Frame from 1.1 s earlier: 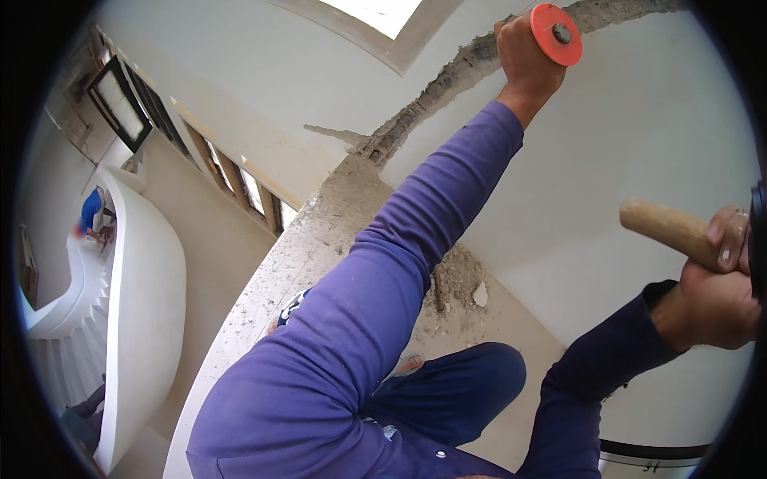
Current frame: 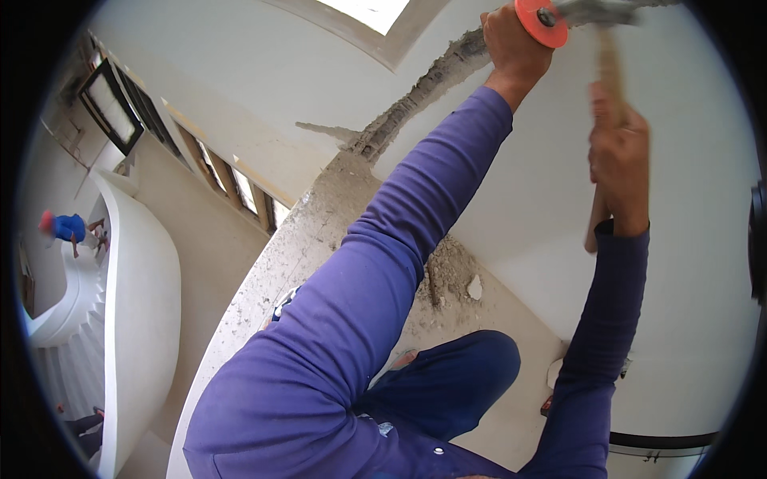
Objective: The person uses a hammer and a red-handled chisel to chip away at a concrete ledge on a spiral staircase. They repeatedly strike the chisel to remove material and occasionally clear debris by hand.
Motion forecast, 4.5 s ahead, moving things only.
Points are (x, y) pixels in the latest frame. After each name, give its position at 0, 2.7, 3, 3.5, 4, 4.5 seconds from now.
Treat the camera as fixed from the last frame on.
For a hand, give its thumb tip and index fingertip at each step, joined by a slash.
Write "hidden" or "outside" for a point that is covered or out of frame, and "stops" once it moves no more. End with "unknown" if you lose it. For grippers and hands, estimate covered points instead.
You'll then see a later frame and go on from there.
chisel with red handle and round guard: (539, 22) hidden (355, 223) (337, 308) (395, 316) (363, 189)
ball-peen hammer with wooden handle: (610, 90) (385, 255) stops
right hand: (590, 88)/(598, 128) (359, 224)/(360, 212) (358, 154)/(358, 149) (354, 159)/(352, 146) (361, 164)/(357, 151) (380, 259)/(380, 243)

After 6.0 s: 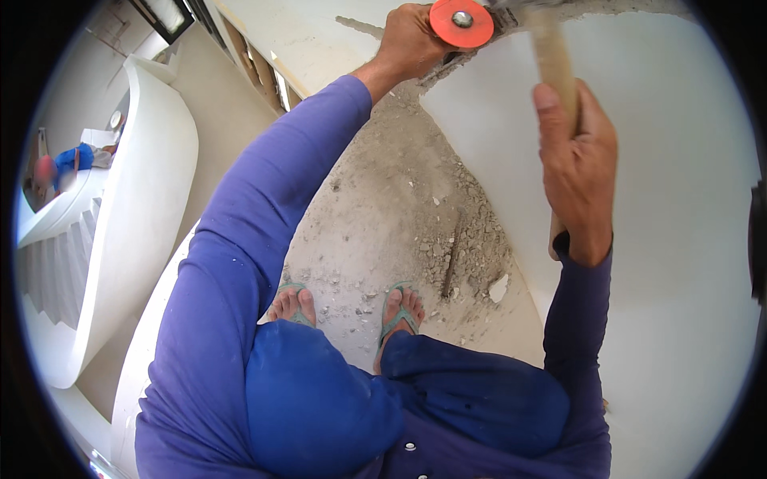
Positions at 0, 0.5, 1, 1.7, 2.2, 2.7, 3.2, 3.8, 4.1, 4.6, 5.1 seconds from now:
chisel with red handle and round guard: (459, 24) (449, 25) (369, 16) outside hidden outside outside outside outside outside outside
ball-peen hammer with wooden handle: (556, 84) (540, 97) (433, 218) (408, 232) (496, 198) hidden hidden hidden hidden hidden hidden
left hand: (479, 40)/(476, 30) (457, 39)/(453, 29) (396, 25)/(389, 21) outside (651, 0)/outside outside (617, 0)/outside outside outside (612, 1)/outside (615, 2)/outside
right hand: (543, 89)/(554, 100) (518, 116)/(524, 133) (426, 237)/(437, 238) (403, 247)/(416, 247) (465, 218)/(467, 212) unknown

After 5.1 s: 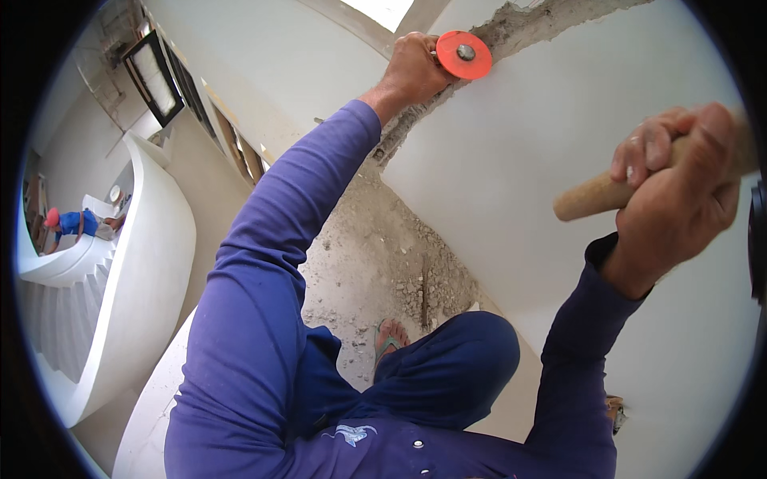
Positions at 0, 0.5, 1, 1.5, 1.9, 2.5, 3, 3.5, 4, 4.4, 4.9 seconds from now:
chisel with red handle and round guard: (463, 56) (429, 59) (378, 114) (383, 128) (390, 130) (389, 143) (394, 138) (387, 135) (387, 135) (399, 130) (430, 101)
ball-peen hammer with wooden handle: (677, 158) (560, 128) (550, 194) (513, 199) (448, 212) (397, 252) (428, 192) (382, 215) (366, 277) (425, 194) (553, 196)
left hand: (467, 75)/(457, 59) (451, 74)/(448, 57) (413, 107)/(398, 96) (413, 118)/(400, 109) (411, 123)/(400, 112) (416, 129)/(405, 116) (417, 129)/(407, 117) (419, 125)/(408, 112) (421, 123)/(408, 110) (412, 125)/(405, 111) (435, 108)/(436, 100)
right hand: (665, 92)/(633, 116) (533, 143)/(531, 171) (519, 207)/(511, 212) (488, 221)/(489, 208) (453, 234)/(469, 222) (431, 233)/(449, 230) (445, 207)/(458, 208) (422, 224)/(440, 228) (414, 233)/(435, 231) (432, 205)/(447, 208) (525, 229)/(508, 238)

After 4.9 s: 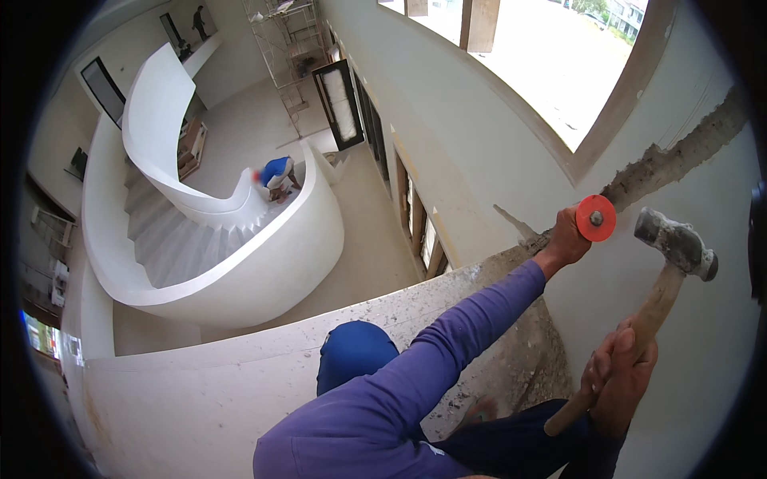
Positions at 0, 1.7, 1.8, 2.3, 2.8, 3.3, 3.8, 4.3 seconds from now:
chisel with red handle and round guard: (594, 218) (598, 186) (599, 182) (601, 182) (610, 187) (598, 172) (607, 178) (610, 179)
ball-peen hammer with wooden handle: (653, 309) (624, 217) (627, 205) (670, 203) (637, 222) (652, 253) (637, 216) (636, 208)
left hand: (597, 226)/(599, 218) (610, 192)/(603, 194) (610, 193)/(602, 191) (613, 196)/(599, 194) (617, 199)/(605, 193) (610, 189)/(602, 185) (623, 193)/(612, 187) (629, 192)/(618, 192)
right hand: (629, 327)/(618, 336) (621, 227)/(636, 224) (624, 219)/(640, 219) (640, 206)/(654, 203) (625, 226)/(638, 237) (642, 261)/(633, 283) (634, 230)/(650, 237) (630, 224)/(643, 243)

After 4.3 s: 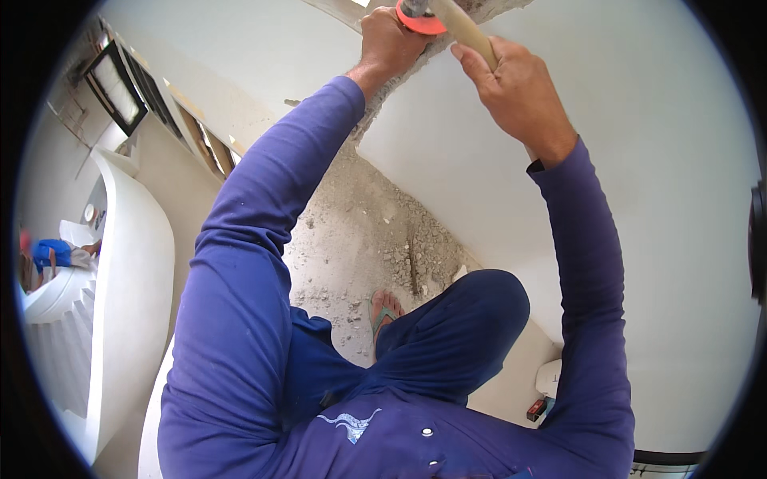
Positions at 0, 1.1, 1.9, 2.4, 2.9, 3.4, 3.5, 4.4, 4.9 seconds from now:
chisel with red handle and round guard: (419, 19) (432, 24) (416, 7) (423, 5) (419, 2) (423, 25) (426, 27) outside outside
ball-peen hammer with wooden handle: (470, 35) (511, 45) (543, 77) (522, 48) (583, 85) (490, 63) (490, 51) (607, 29) (707, 128)
left hand: (450, 27)/(434, 31) (448, 39)/(429, 38) (440, 24)/(424, 18) (446, 9)/(439, 3) outside (441, 26)/(432, 27) (443, 26)/(432, 30) (462, 10)/(445, 13) (476, 8)/(456, 5)
right hand: (467, 52)/(490, 73) (489, 45)/(503, 69) (533, 90)/(522, 120) (501, 54)/(509, 87) (556, 79)/(547, 95) (491, 87)/(520, 90) (492, 79)/(518, 81) (555, 43)/(560, 58) (695, 52)/(653, 90)

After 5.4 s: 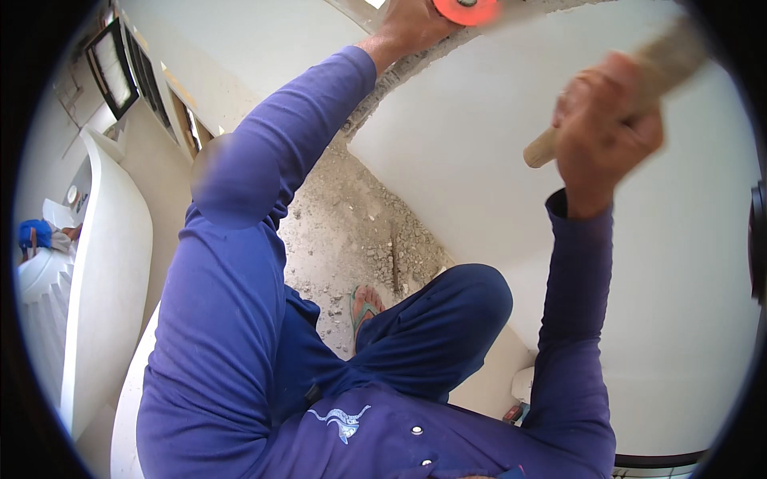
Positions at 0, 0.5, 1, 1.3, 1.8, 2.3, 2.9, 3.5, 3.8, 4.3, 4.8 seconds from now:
chisel with red handle and round guard: (465, 10) (460, 11) (434, 27) (417, 15) (393, 9) (368, 32) (394, 26) (416, 14) (426, 14) (423, 5) (427, 1)
ball-peen hammer with wooden handle: (635, 86) (513, 44) (496, 39) (638, 149) (558, 98) outside outside outside (480, 5) outside outside
left hand: (475, 15)/(462, 14) (472, 25)/(454, 22) (442, 41)/(425, 35) (428, 32)/(419, 26) (416, 17)/(417, 12) (401, 28)/(390, 22) (410, 31)/(408, 30) (430, 22)/(422, 31) (439, 17)/(429, 27) (440, 11)/(428, 17) (448, 11)/(435, 12)
right hand: (583, 47)/(572, 73) (522, 60)/(535, 76) (497, 59)/(522, 82) (644, 125)/(604, 134) (546, 112)/(523, 118) outside (430, 18)/(455, 3) outside (488, 17)/(523, 26) (498, 8)/(524, 17) outside/(571, 11)

